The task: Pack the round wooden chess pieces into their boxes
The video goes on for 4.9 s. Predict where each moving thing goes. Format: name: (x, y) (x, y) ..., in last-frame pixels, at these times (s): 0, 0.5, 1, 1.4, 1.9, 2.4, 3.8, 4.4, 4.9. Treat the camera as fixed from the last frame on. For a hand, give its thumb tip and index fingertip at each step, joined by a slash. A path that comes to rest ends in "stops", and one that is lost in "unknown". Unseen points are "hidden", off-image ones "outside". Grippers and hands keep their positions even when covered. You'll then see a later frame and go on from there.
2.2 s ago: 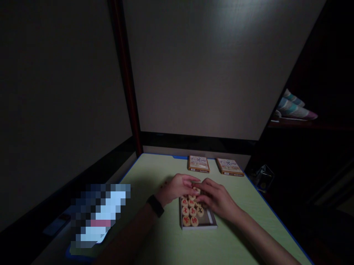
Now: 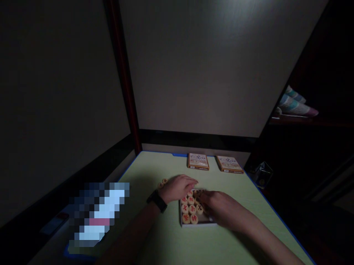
round wooden chess piece: (191, 178) (196, 182) (207, 180) (209, 205) hidden hidden hidden hidden hidden
round wooden chess piece: hidden (171, 185) (171, 185) (171, 185) (169, 184) (171, 186) (175, 181) (198, 199) (206, 205)
left hand: (194, 185)/(200, 185) (175, 176)/(175, 179) (178, 183)/(177, 180) (171, 193)/(167, 184) (171, 192)/(168, 183) (170, 191)/(168, 186) (175, 185)/(174, 181) (201, 205)/(196, 197) (191, 179)/(187, 180)
right hand: (211, 208)/(201, 207) (198, 182)/(191, 178) (205, 180)/(201, 181) (215, 210)/(205, 212) (216, 213)/(209, 215) (216, 210)/(208, 212) (212, 208)/(205, 206) (194, 205)/(188, 196) (211, 210)/(199, 214)

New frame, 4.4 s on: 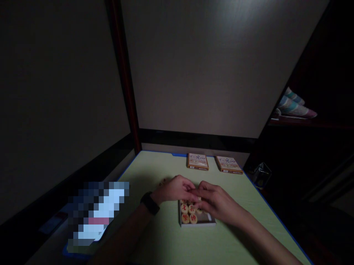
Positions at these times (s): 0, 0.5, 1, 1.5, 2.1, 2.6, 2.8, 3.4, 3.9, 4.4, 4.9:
round wooden chess piece: (198, 199) (205, 205) (208, 209) (206, 215) (207, 217) (209, 217) (208, 218) (210, 218) (208, 218) (208, 218) hidden
round wooden chess piece: hidden hidden hidden (164, 179) (164, 179) (164, 179) (164, 180) (164, 181) (193, 191) (201, 204) (209, 216)
left hand: (200, 204)/(196, 197) (190, 179)/(187, 180) (176, 174)/(173, 177) (164, 187)/(165, 181) (164, 186)/(165, 181) (163, 185)/(165, 181) (163, 185)/(165, 180) (165, 182)/(164, 180) (195, 198)/(194, 189) (202, 211)/(200, 200) (183, 170)/(181, 171)
right hand: (193, 205)/(187, 195) (211, 209)/(199, 214) (217, 214)/(202, 216) (213, 220)/(202, 218) (212, 228)/(203, 221) (214, 230)/(202, 222) (214, 230)/(202, 221) (216, 228)/(208, 220) (199, 199)/(190, 189) (205, 210)/(194, 208) (214, 229)/(202, 220)

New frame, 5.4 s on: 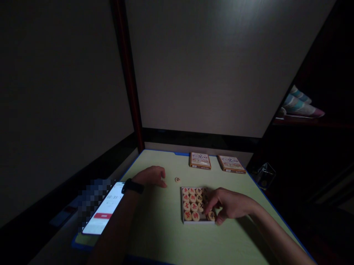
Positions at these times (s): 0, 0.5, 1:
left hand: (163, 187)/(163, 180) (169, 178)/(168, 178) (201, 212)/(196, 203)
right hand: (218, 227)/(204, 216) (209, 215)/(204, 210) (196, 209)/(190, 203)

